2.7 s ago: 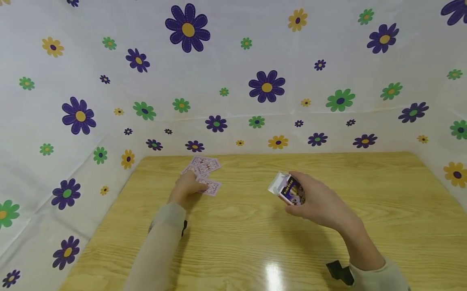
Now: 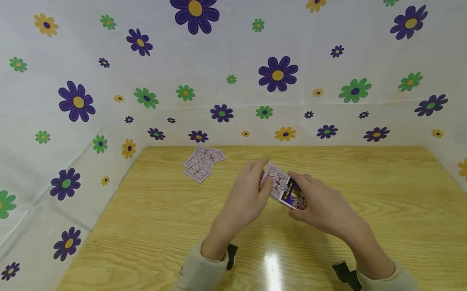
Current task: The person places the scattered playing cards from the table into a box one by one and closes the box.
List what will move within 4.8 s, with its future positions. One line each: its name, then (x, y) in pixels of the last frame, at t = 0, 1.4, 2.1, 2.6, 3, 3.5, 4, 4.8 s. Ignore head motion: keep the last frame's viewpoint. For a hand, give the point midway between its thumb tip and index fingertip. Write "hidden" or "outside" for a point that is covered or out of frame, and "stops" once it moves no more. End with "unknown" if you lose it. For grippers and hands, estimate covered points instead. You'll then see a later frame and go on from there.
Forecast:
pink-backed playing card: (198, 171) (198, 171) (199, 169) (199, 168) (197, 172) (198, 179) (215, 188) (215, 193)
left hand: (261, 167) (267, 175) (208, 156) (202, 172) (205, 192) (209, 190) (209, 189) (207, 192)

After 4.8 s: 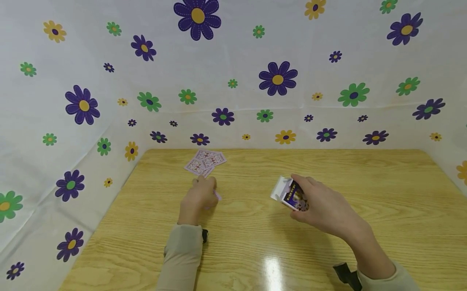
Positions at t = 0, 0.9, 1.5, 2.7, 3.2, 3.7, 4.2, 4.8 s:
pink-backed playing card: (216, 195) (227, 189) (244, 172) (269, 183) (270, 184) (276, 185) (281, 184) (287, 186)
left hand: (208, 193) (217, 178) (232, 163) (257, 170) (257, 171) (262, 172) (272, 179) (276, 184)

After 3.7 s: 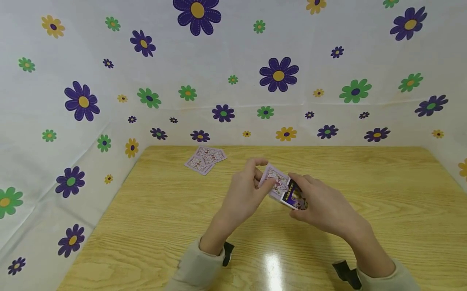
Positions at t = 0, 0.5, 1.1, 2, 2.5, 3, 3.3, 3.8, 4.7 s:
pink-backed playing card: (277, 182) (282, 182) (287, 184) hidden hidden hidden hidden hidden hidden
pink-backed playing card: (200, 164) (200, 164) (200, 164) (200, 164) (200, 164) (205, 164) (207, 165) (205, 172) (204, 177)
left hand: (263, 169) (272, 176) (276, 181) (278, 184) (230, 169) (198, 165) (200, 164) (201, 170) (203, 159)

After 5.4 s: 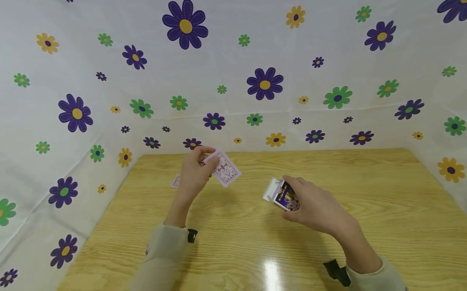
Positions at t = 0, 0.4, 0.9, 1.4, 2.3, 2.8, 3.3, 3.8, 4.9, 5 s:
pink-backed playing card: (223, 168) (244, 175) (254, 180) (258, 182) (258, 183) (262, 187) (266, 186) (271, 188) hidden hidden
left hand: (212, 154) (229, 161) (241, 168) (246, 172) (244, 171) (248, 172) (257, 181) (265, 188) (234, 175) (226, 175)

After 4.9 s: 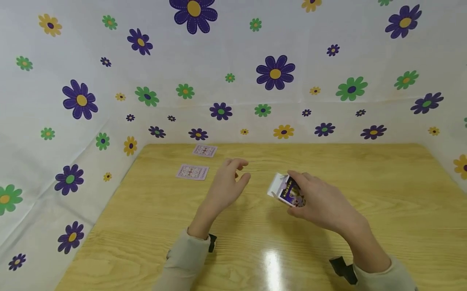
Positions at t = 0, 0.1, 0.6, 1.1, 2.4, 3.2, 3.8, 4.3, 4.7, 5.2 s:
pink-backed playing card: (193, 172) (193, 172) (188, 171) (198, 173) (209, 158) (266, 173) (266, 173) (271, 178) (275, 183) (284, 181)
left hand: (241, 168) (232, 168) (204, 171) (194, 170) (198, 151) (251, 158) (251, 158) (258, 165) (260, 166) (274, 179)

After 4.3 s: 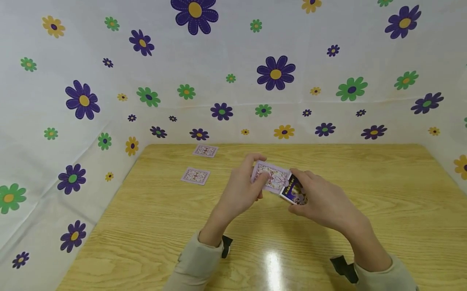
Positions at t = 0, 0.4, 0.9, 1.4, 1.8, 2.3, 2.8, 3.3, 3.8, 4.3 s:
pink-backed playing card: (271, 177) (276, 183) (285, 180) hidden hidden hidden hidden hidden hidden hidden
pink-backed playing card: (196, 176) (196, 176) (196, 176) (196, 176) (196, 176) (198, 179) (198, 183) (204, 196) (216, 170) (256, 177)
left hand: (258, 164) (261, 166) (274, 178) (258, 170) (199, 169) (195, 187) (194, 183) (199, 191) (213, 165) (249, 167)

